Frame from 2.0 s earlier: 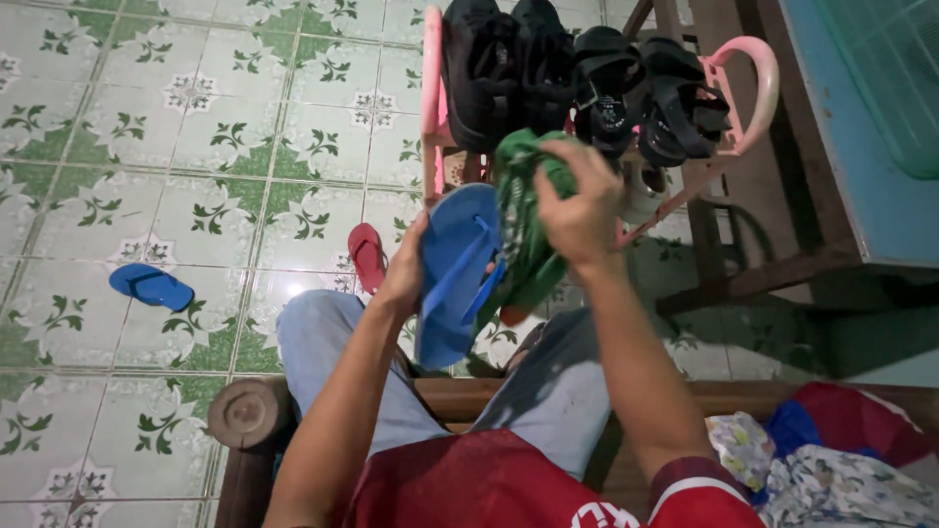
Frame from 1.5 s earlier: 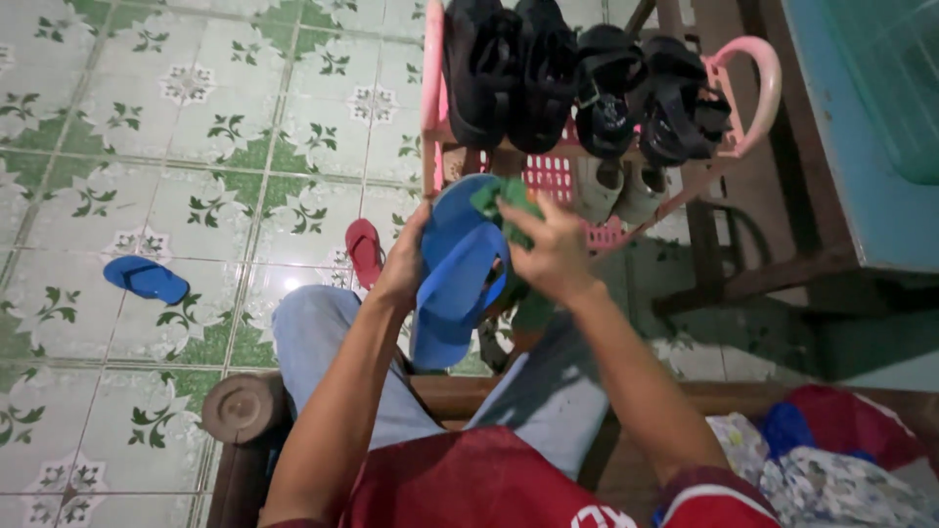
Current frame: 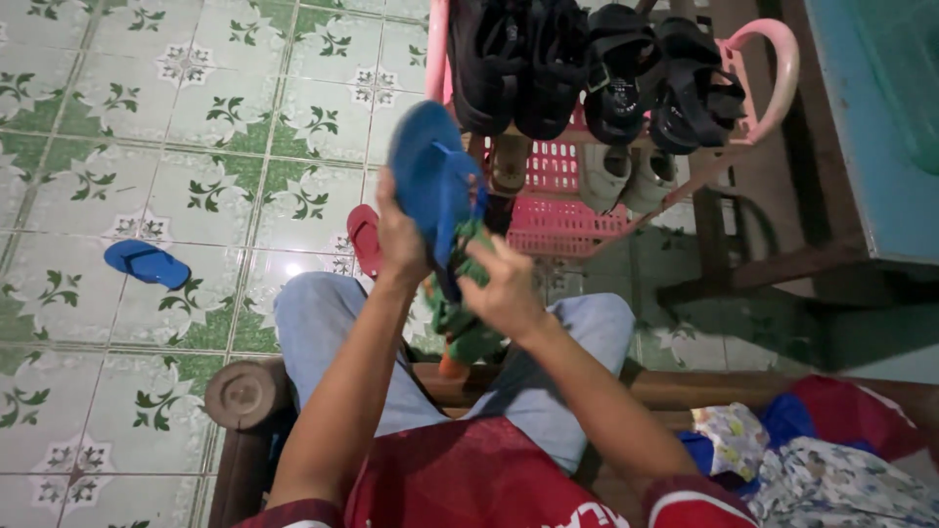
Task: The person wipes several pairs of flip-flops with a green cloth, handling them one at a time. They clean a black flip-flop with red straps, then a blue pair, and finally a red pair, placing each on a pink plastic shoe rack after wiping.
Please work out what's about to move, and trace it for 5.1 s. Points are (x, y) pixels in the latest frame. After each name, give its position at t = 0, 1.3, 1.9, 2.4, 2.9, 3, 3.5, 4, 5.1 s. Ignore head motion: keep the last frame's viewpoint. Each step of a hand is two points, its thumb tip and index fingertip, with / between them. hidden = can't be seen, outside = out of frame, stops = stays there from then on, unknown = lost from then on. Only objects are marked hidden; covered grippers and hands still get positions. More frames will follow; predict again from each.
blue flip-flop: (436, 191) (408, 174) (443, 171) (395, 149) (420, 168) (411, 168) (434, 174) (466, 182) (469, 157)
green cloth: (467, 301) (461, 272) (465, 284) (458, 314) (491, 270) (507, 265) (472, 239) (482, 312) (459, 263)
left hand: (382, 171)/(430, 158) (346, 147)/(408, 120) (386, 153)/(459, 146) (322, 140)/(402, 112) (352, 147)/(433, 128) (333, 146)/(416, 123) (371, 167)/(431, 145) (420, 174)/(445, 136) (427, 177)/(439, 131)
right hand: (461, 276)/(467, 245) (459, 279)/(454, 241) (462, 244)/(463, 209) (454, 280)/(453, 255) (517, 212)/(520, 185) (541, 213)/(546, 185) (466, 264)/(467, 223) (494, 231)/(486, 175) (460, 250)/(466, 204)

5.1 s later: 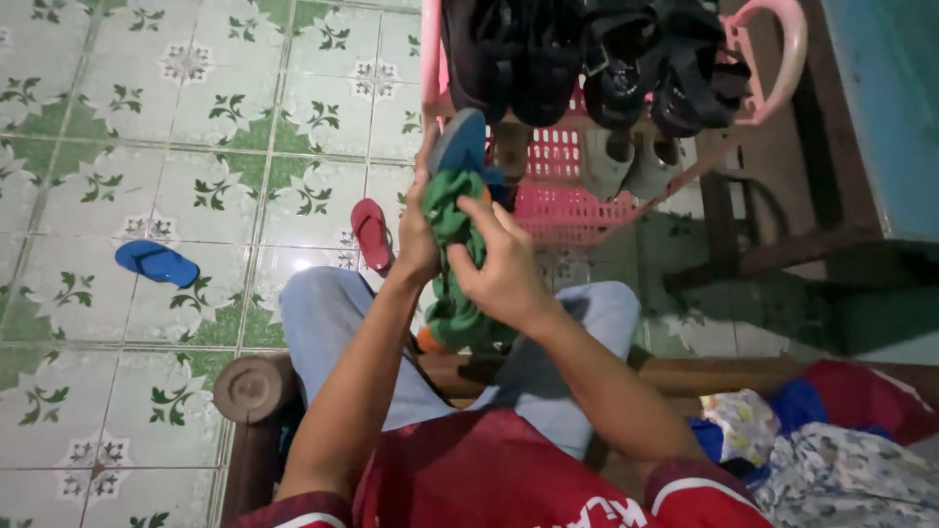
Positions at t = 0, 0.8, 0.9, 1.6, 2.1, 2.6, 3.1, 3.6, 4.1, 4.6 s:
blue flip-flop: (462, 150) (462, 153) (467, 161) (485, 196) (463, 194) (474, 233) (453, 196) (464, 188) (476, 204) (473, 247)
green cloth: (455, 257) (476, 270) (477, 270) (511, 240) (493, 288) (498, 255) (449, 275) (473, 271) (474, 255) (510, 248)
left hand: (420, 171)/(432, 124) (428, 182)/(463, 161) (428, 180)/(465, 163) (476, 207)/(474, 156) (422, 161)/(454, 148) (458, 171)/(475, 149) (406, 158)/(449, 152) (425, 157)/(476, 168) (434, 171)/(477, 174) (448, 195)/(456, 162)
right hand: (456, 244)/(460, 197) (465, 228)/(464, 190) (464, 236)/(463, 200) (511, 148)/(509, 131) (475, 268)/(460, 240) (499, 193)/(501, 162) (459, 303)/(441, 278) (468, 262)/(456, 229) (466, 267)/(460, 237) (486, 168)/(487, 146)

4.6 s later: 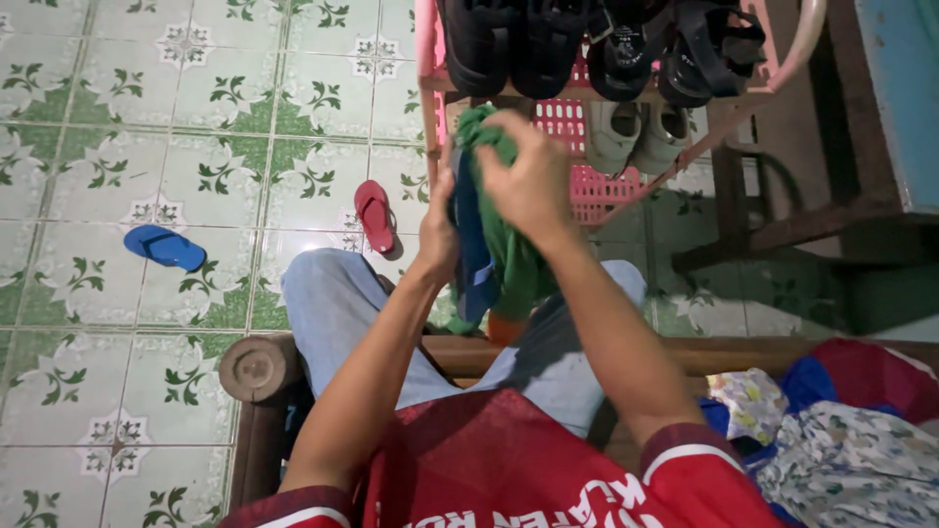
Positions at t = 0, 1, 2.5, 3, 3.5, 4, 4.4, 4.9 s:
blue flip-flop: (469, 227) (447, 178) (435, 162) (432, 196) (444, 232) (454, 242) (463, 247) (464, 256)
green cloth: (506, 227) (476, 271) (472, 260) (507, 244) (500, 223) (512, 177) (516, 215) (523, 193)
left hand: (442, 174)/(450, 141) (396, 149)/(448, 130) (386, 146)/(432, 129) (372, 142)/(424, 132) (408, 163)/(446, 161) (425, 170)/(469, 175) (448, 178)/(484, 178) (444, 185)/(488, 197)
right hand: (480, 144)/(480, 121) (459, 240)/(451, 215) (462, 194)/(465, 168) (519, 197)/(518, 169) (495, 210)/(478, 184) (511, 191)/(503, 157) (499, 193)/(492, 167) (513, 180)/(506, 155)

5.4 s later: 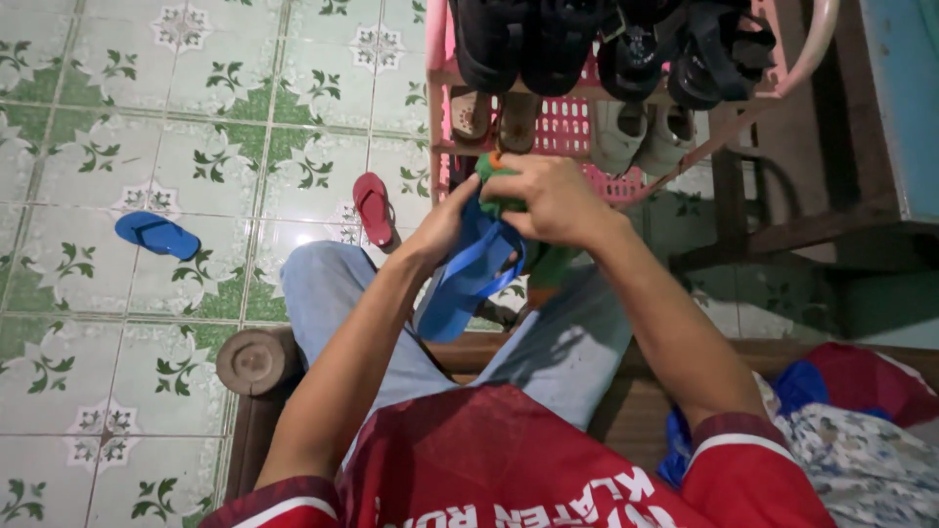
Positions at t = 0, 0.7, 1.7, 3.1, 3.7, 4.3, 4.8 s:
blue flip-flop: (467, 267) (460, 239) (469, 217) (431, 172) (434, 155) (421, 126) (391, 145)
green cloth: (525, 235) (526, 191) (524, 175) (468, 264) (473, 252) (452, 274) (486, 268)
left hand: (472, 170)/(508, 186) (432, 163)/(468, 160) (428, 148)/(463, 143) (375, 128)/(426, 111) (380, 109)/(439, 97) (363, 111)/(415, 92) (322, 109)/(377, 88)
right hand: (506, 217)/(490, 198) (520, 181)/(542, 111) (522, 193)/(516, 162) (461, 257)/(457, 231) (475, 198)/(469, 162) (452, 220)/(442, 193) (492, 219)/(483, 193)

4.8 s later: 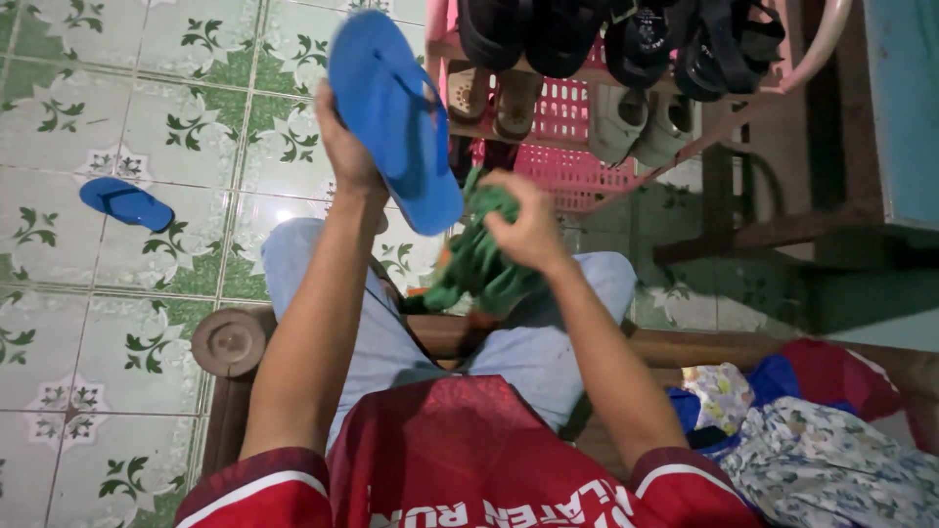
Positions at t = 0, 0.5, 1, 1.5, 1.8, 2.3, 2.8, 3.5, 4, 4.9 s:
blue flip-flop: (395, 123) (494, 210) (560, 208) (570, 167) (566, 150) (552, 171) stops
blue flip-flop: (126, 204) (126, 204) (126, 204) (126, 204) (126, 204) (126, 204) (126, 204) (126, 204) (126, 204) (250, 276)
green cloth: (481, 257) (521, 265) (546, 277) (557, 246) (556, 243) (550, 238) (482, 240) (353, 227) (361, 250) (345, 246)
left hand: (319, 81)/(379, 63) (457, 154)/(494, 160) (502, 250)/(501, 244) (533, 205)/(531, 210) (537, 170)/(537, 168) (528, 171)/(526, 165) (370, 163)/(360, 156) (245, 290)/(237, 295) (284, 291)/(263, 284) (330, 286)/(299, 286)
right hand: (490, 207)/(483, 180) (514, 201)/(521, 196) (570, 214)/(570, 219) (596, 204)/(595, 205) (596, 208)/(595, 208) (592, 204)/(589, 203) (475, 195)/(481, 175) (346, 200)/(341, 182) (347, 219)/(341, 202) (340, 214)/(338, 198)

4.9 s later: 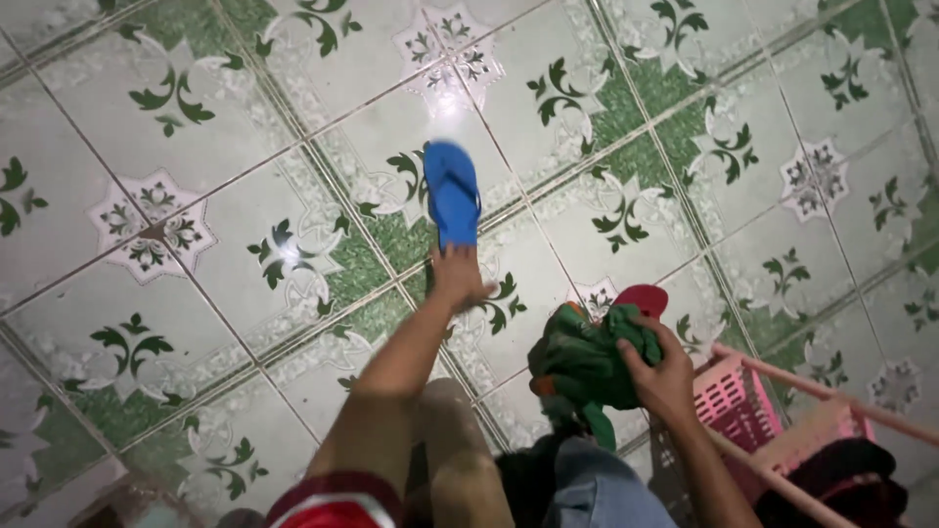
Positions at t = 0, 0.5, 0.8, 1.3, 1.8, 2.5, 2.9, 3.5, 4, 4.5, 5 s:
blue flip-flop: (452, 197) (469, 216) (501, 200) (770, 425) outside outside outside outside outside outside outside
green cloth: (587, 364) (590, 353) (606, 352) (723, 519) outside outside outside outside outside outside outside
left hand: (495, 289)/(468, 243) (478, 236)/(454, 210) (517, 246)/(495, 209) (721, 506)/(744, 428) outside outside outside outside outside outside outside
right hand: (624, 342)/(636, 319) (637, 342)/(651, 322) (657, 349)/(672, 328) (778, 495)/(802, 486) outside outside outside outside outside outside outside

